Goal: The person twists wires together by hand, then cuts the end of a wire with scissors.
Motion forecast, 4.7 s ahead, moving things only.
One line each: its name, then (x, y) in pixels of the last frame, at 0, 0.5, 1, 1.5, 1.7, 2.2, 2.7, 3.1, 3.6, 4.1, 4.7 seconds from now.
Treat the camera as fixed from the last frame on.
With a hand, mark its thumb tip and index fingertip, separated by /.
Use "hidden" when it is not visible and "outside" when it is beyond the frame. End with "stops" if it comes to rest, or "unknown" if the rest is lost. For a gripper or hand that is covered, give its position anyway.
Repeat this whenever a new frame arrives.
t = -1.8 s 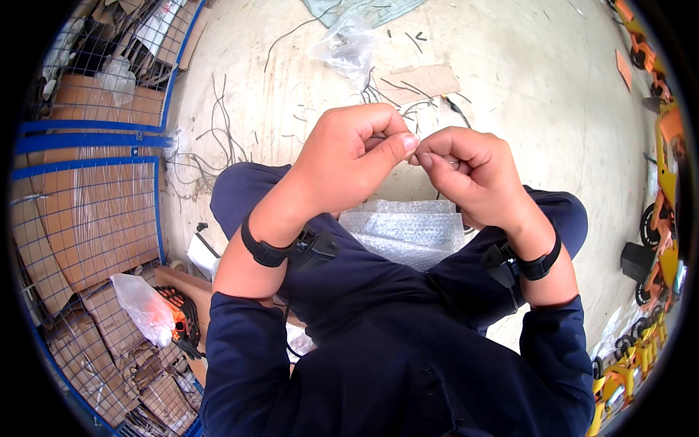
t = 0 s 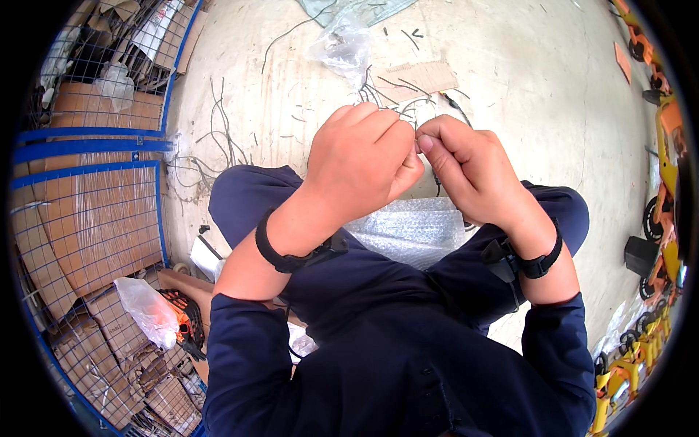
thin dark wire with stripped end: (417, 139) (422, 144) (421, 162) (424, 150) (424, 148) (436, 134) (431, 145) (425, 150) (428, 154) (430, 133) (442, 126)
left hand: (397, 143)/(396, 145) (403, 141)/(400, 142) (411, 147)/(410, 165) (396, 130)/(392, 166) (391, 121)/(386, 156) (422, 144)/(421, 134) (412, 116)/(399, 110) (432, 161)/(408, 158) (401, 132)/(406, 181) (383, 106)/(391, 164) (393, 122)/(406, 90)
right hand: (428, 148)/(425, 146) (431, 145)/(427, 149) (434, 158)/(423, 171) (451, 148)/(434, 165) (457, 143)/(440, 162) (458, 135)/(444, 149) (444, 152)/(436, 161) (435, 159)/(428, 172) (457, 148)/(442, 175) (474, 128)/(463, 156) (483, 124)/(474, 153)

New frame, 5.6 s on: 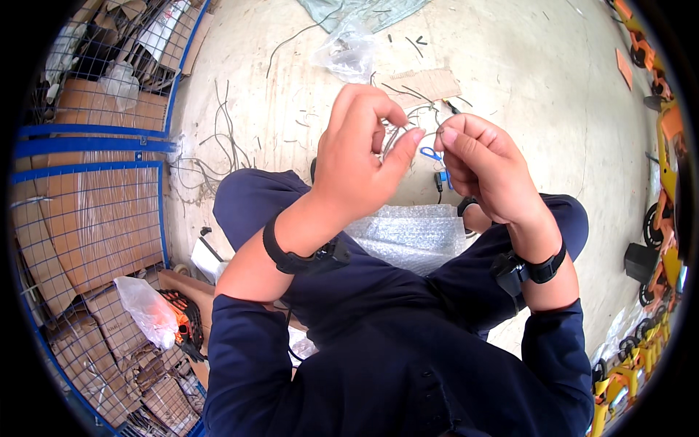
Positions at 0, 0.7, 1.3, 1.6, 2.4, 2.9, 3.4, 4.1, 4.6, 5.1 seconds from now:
thin dark wire with stripped end: (431, 133) (432, 164) (436, 156) (432, 152) (434, 144) (425, 152) (446, 133) (447, 149) (447, 159) (434, 161)
left hand: (421, 137)/(406, 130) (420, 149)/(420, 178) (399, 129)/(404, 185) (398, 143)/(412, 173) (418, 143)/(416, 146) (406, 138)/(402, 147) (334, 105)/(330, 117) (298, 63)/(295, 62) (430, 155)/(438, 141) (414, 162)/(411, 158)
right hand: (450, 134)/(439, 148) (453, 156)/(443, 182) (474, 146)/(460, 175) (467, 148)/(450, 174) (456, 151)/(454, 150) (447, 161)/(443, 163) (566, 178)/(557, 190) (556, 136)/(546, 143) (462, 155)/(454, 157) (454, 163)/(448, 159)

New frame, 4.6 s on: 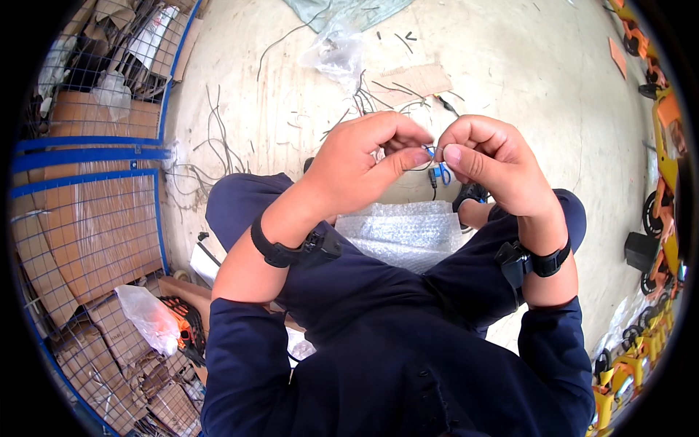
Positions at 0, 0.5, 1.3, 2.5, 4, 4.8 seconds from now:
thin dark wire with stripped end: (434, 156) (421, 159) (415, 165) (426, 177) (424, 187) (416, 158)
left hand: (416, 153)/(424, 138) (401, 160)/(398, 156) (421, 176)/(398, 170) (376, 170)/(377, 223) (384, 166)/(371, 208) (411, 150)/(400, 169)
right hand: (449, 152)/(441, 153) (441, 160)/(435, 156) (427, 169)/(425, 167) (490, 165)/(468, 187) (485, 177)/(458, 201) (417, 165)/(418, 150)

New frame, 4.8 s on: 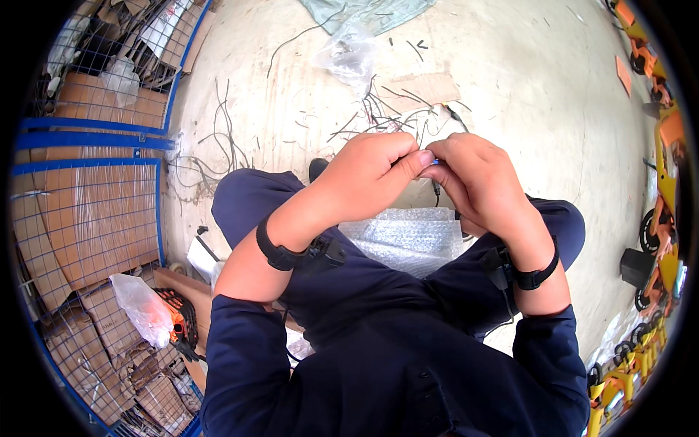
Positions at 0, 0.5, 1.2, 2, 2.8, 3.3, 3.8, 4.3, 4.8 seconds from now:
thin dark wire with stripped end: (430, 163) (442, 193) (442, 186) (462, 177) (440, 167) (437, 169) (435, 167) (439, 165) (428, 168)
left hand: (427, 155)/(413, 172) (429, 179)/(421, 214) (413, 175)/(384, 214) (429, 167)/(445, 132) (423, 167)/(431, 156) (425, 165)/(432, 154) (417, 162)/(429, 153) (420, 163)/(430, 153) (415, 162)/(424, 151)
right hand: (430, 170)/(433, 154) (458, 191)/(444, 199) (489, 170)/(467, 195) (497, 170)/(473, 193) (453, 173)/(441, 175) (450, 182)/(436, 176) (447, 173)/(435, 167) (450, 175)/(443, 170) (437, 178)/(427, 173)

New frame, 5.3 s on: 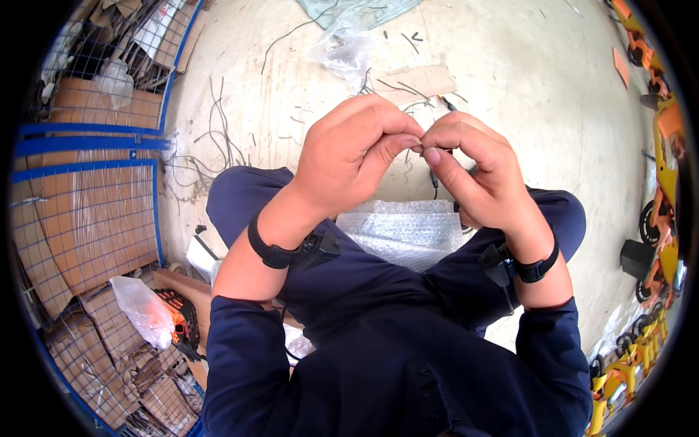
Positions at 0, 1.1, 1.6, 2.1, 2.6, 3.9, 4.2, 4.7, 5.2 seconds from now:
thin dark wire with stripped end: (421, 144) (411, 136) (424, 135) (422, 145) (422, 147) (470, 105) (444, 149) (435, 157) (438, 156)
left hand: (409, 139)/(413, 131) (401, 132)/(403, 124) (412, 142)/(416, 128) (399, 148)/(405, 145) (399, 146)/(404, 142) (364, 105)/(369, 117) (416, 147)/(428, 116) (407, 157)/(429, 147) (414, 155)/(433, 145)
right hand: (434, 153)/(425, 146) (426, 152)/(419, 148) (435, 151)/(429, 139) (435, 160)/(428, 155) (440, 156)/(429, 165) (498, 130)/(482, 136) (464, 155)/(450, 165) (449, 161)/(430, 170) (448, 166)/(434, 165)

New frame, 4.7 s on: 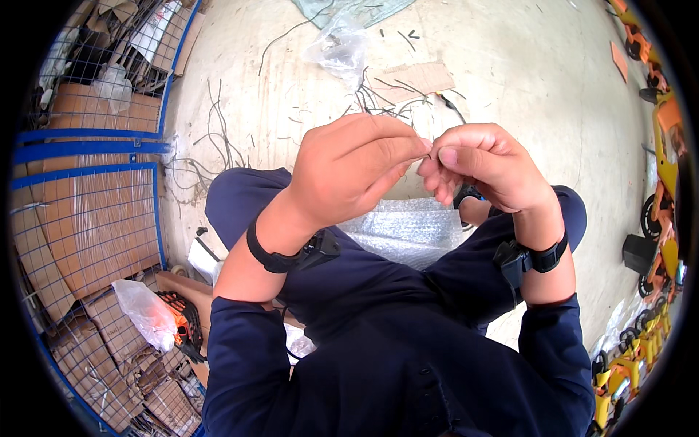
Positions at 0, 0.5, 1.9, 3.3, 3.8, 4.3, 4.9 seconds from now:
thin dark wire with stripped end: (430, 153) (433, 152) (420, 144) (416, 130) (414, 131) (409, 138) (418, 127)
left hand: (402, 154)/(423, 142) (408, 152)/(427, 141) (406, 143)/(411, 136) (406, 134)/(404, 127) (403, 135)/(400, 131) (398, 135)/(398, 128) (405, 131)/(406, 121)
right hand: (445, 157)/(426, 167) (444, 161)/(430, 161) (438, 156)/(430, 149) (436, 140)/(430, 128) (427, 144)/(426, 132) (419, 150)/(411, 142) (429, 133)/(425, 128)

